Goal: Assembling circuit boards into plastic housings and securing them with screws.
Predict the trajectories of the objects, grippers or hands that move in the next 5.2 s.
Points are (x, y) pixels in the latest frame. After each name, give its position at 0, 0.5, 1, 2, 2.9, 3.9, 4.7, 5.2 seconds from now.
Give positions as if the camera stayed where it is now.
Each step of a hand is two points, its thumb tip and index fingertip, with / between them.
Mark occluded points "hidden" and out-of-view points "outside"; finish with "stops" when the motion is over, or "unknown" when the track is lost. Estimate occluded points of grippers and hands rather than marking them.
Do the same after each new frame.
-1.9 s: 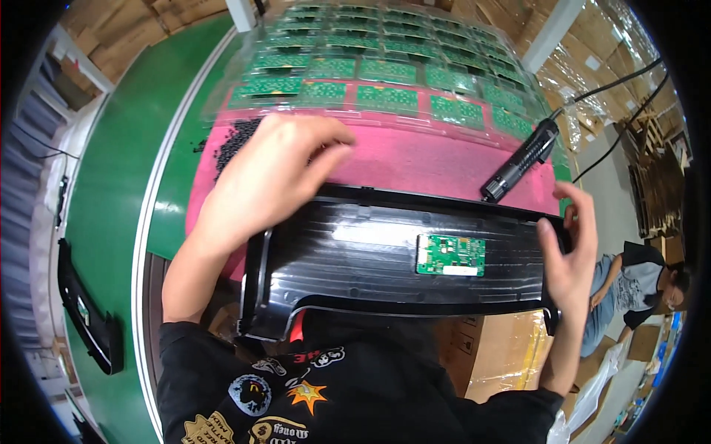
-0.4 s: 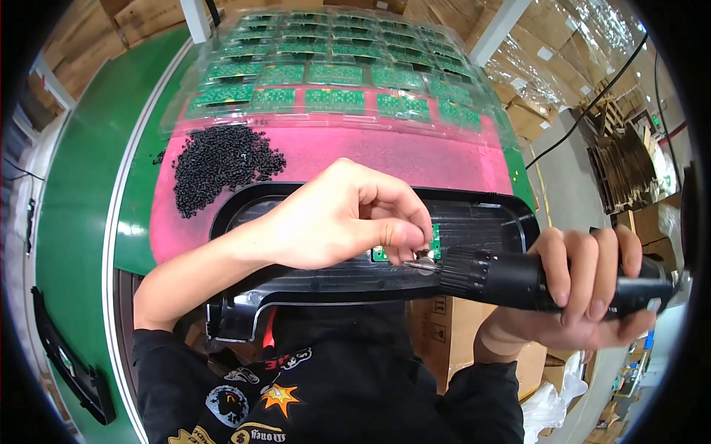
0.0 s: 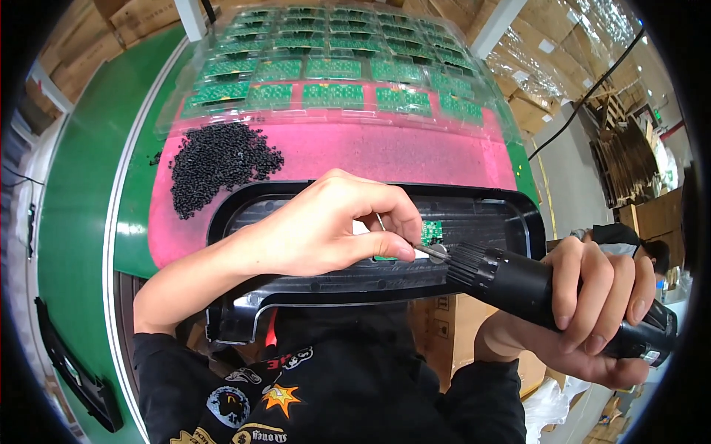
black electric screwdriver: (552, 297) (555, 260) (540, 210) (526, 184) (521, 243) (457, 169) (479, 258) (483, 263)
left hand: (404, 255)/(409, 237) (388, 238)/(387, 226) (376, 263)/(378, 245) (369, 262)/(382, 241) (391, 241)/(400, 226) (365, 199)/(367, 188) (387, 238)/(389, 221) (380, 224)/(379, 213)
right hand: (628, 380)/(638, 311) (638, 328)/(617, 251) (591, 211)/(543, 179) (542, 180)/(507, 161) (633, 296)/(586, 227) (464, 171)/(424, 155) (609, 347)/(580, 246) (590, 336)/(550, 247)

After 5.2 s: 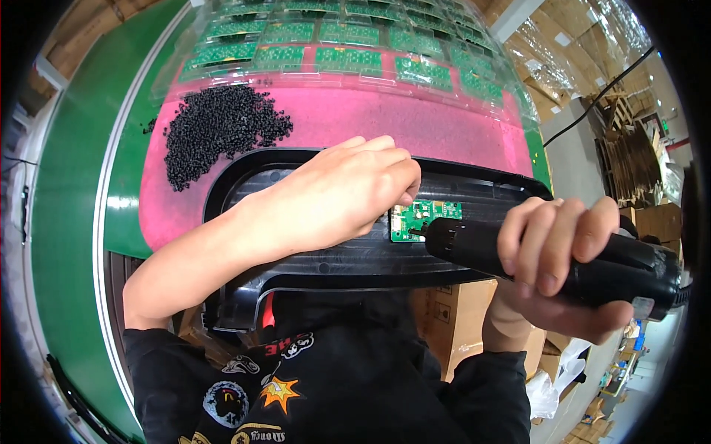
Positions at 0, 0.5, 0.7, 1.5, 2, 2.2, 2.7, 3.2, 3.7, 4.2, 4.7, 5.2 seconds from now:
black electric screwdriver: (550, 261) (520, 248) (514, 238) (579, 254) (608, 249) (592, 227) (579, 215) (549, 167) (498, 126) stops
black plastic housing: (374, 235) (374, 235) (374, 235) (374, 235) (374, 235) (374, 235) (374, 235) (374, 235) (364, 236) (47, 166) (56, 312) (56, 312)
green circuit board: (425, 222) (425, 222) (425, 222) (425, 222) (425, 222) (425, 222) (425, 222) (425, 222) (427, 228) (56, 143) (53, 307) (53, 307)
black plastic housing: hidden hidden hidden hidden hidden hidden hidden hidden hidden (596, 281) (552, 301) (526, 310)
left hand: (398, 202)/(396, 190) (401, 192)/(397, 186) (404, 195)/(399, 185) (406, 237)/(412, 220) (409, 235)/(426, 211) (399, 226)/(414, 207) (401, 212)/(414, 196) (208, 225)/(187, 236) (195, 319)/(252, 272) (62, 312)/(66, 265) (68, 234)/(93, 186) (250, 239)/(302, 183)
right hand: (621, 340)/(589, 244) (592, 308)/(536, 222) (580, 298)/(518, 215) (647, 343)/(630, 242) (650, 312)/(617, 232) (634, 249)/(582, 201) (593, 227)/(546, 187) (593, 140)/(575, 137) (615, 193)/(616, 158) (533, 206)/(547, 194) (515, 208)/(520, 202) (582, 260)/(587, 257)

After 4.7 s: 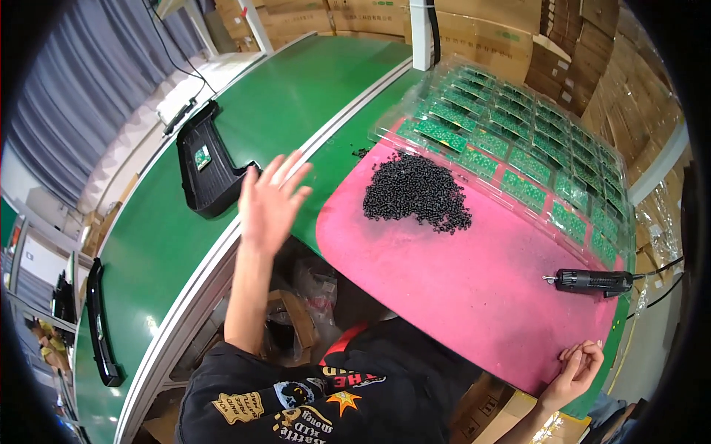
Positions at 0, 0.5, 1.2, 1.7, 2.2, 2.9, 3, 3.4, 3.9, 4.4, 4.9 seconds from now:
black plastic housing: outside outside outside (525, 376) (487, 311) stops
green circuit board: (440, 135) (440, 135) (440, 135) (440, 135) (440, 135) (434, 122) (439, 133) (521, 279) (530, 315) (519, 318) (523, 319)
left hand: (250, 168)/(291, 154) (405, 270)/(458, 255) (399, 278)/(453, 257) (424, 287)/(440, 264) (393, 270)/(398, 269) (392, 266)/(396, 265) (392, 261)/(395, 251) (483, 296)/(502, 256) (494, 315)/(522, 284) (483, 319)/(511, 289) (493, 309)/(517, 276)
right hand: (579, 351)/(585, 347) (604, 425)/(609, 424) outside outside (503, 264)/(512, 224) (453, 123)/(448, 120) (466, 139)/(458, 132) (538, 304)/(545, 277) (534, 344)/(560, 313) (526, 347)/(547, 316) (525, 350)/(558, 309)

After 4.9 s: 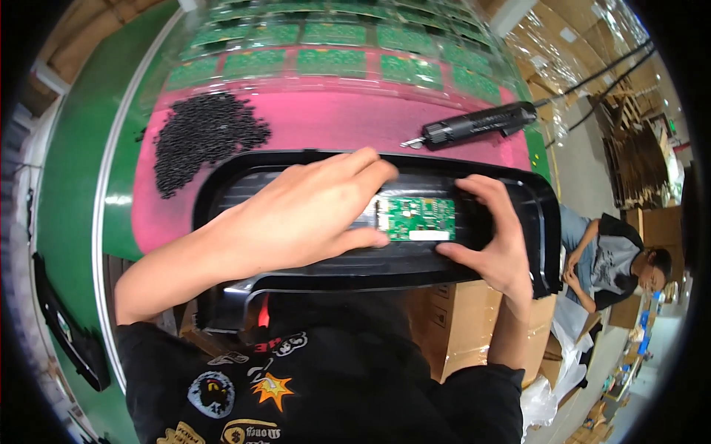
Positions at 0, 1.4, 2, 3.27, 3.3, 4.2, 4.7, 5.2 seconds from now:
black electric screwdriver: (478, 124) (551, 203) (583, 338) (587, 229) (586, 225) (563, 183) (556, 166) (560, 214)
left hand: (373, 230)/(385, 176) (366, 217)/(376, 201) (378, 235)/(385, 236) (309, 229)/(312, 220) (308, 229)/(315, 219) (357, 219)/(401, 209) (350, 219)/(401, 214) (355, 218)/(400, 209)
right hand: (447, 247)/(464, 188) (655, 175)/(616, 140) unknown

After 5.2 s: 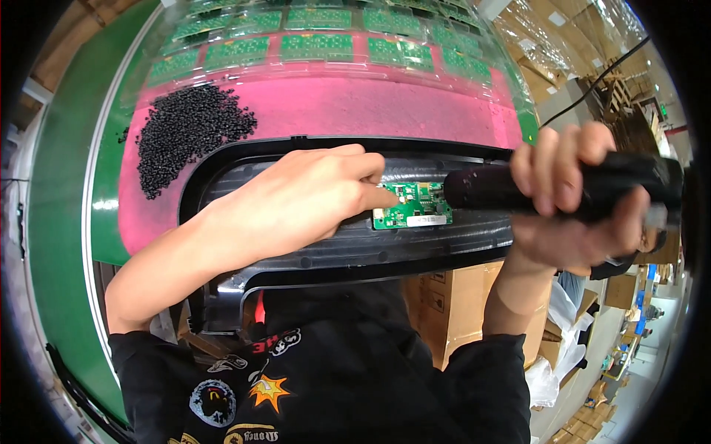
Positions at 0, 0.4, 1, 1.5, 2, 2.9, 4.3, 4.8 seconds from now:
black electric screwdriver: (561, 189) (556, 227) (548, 257) (530, 147) (514, 115) (556, 229) (539, 233) (577, 240)
left hand: (341, 204)/(389, 192) (394, 216)/(419, 175) (381, 259)/(387, 247) (382, 151)/(354, 144) (369, 158)/(363, 146) (381, 217)/(383, 189) (373, 209)/(371, 192) (379, 238)/(399, 196)
right hand: (648, 200)/(591, 148) (675, 295)/(652, 223) (667, 321)/(655, 273) (604, 143)/(505, 102) (516, 94)/(440, 86) unknown

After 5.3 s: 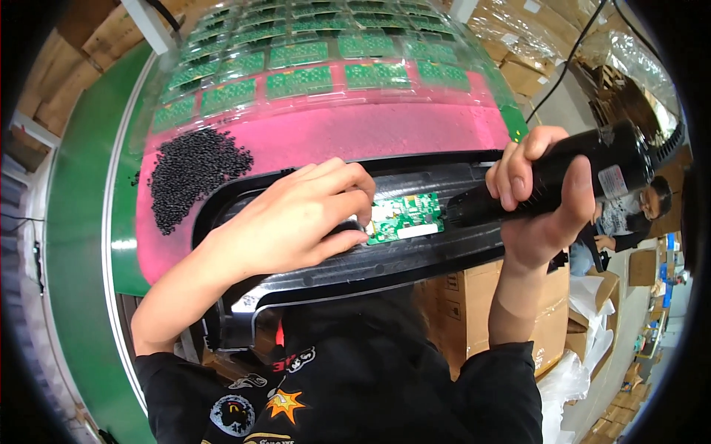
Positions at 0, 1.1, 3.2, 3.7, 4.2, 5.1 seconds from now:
black electric screwdriver: (547, 178) (543, 167) (451, 111) stops
black plastic housing: hidden hidden (565, 298) (565, 298) (549, 275) (431, 243)
left hand: (357, 238)/(358, 218) (190, 239)/(175, 247) unknown
right hand: (590, 161)/(530, 147) (573, 136)/(525, 124) (505, 176)/(514, 164) (552, 225)/(566, 221) (522, 271)/(540, 278) (529, 299)/(528, 291)

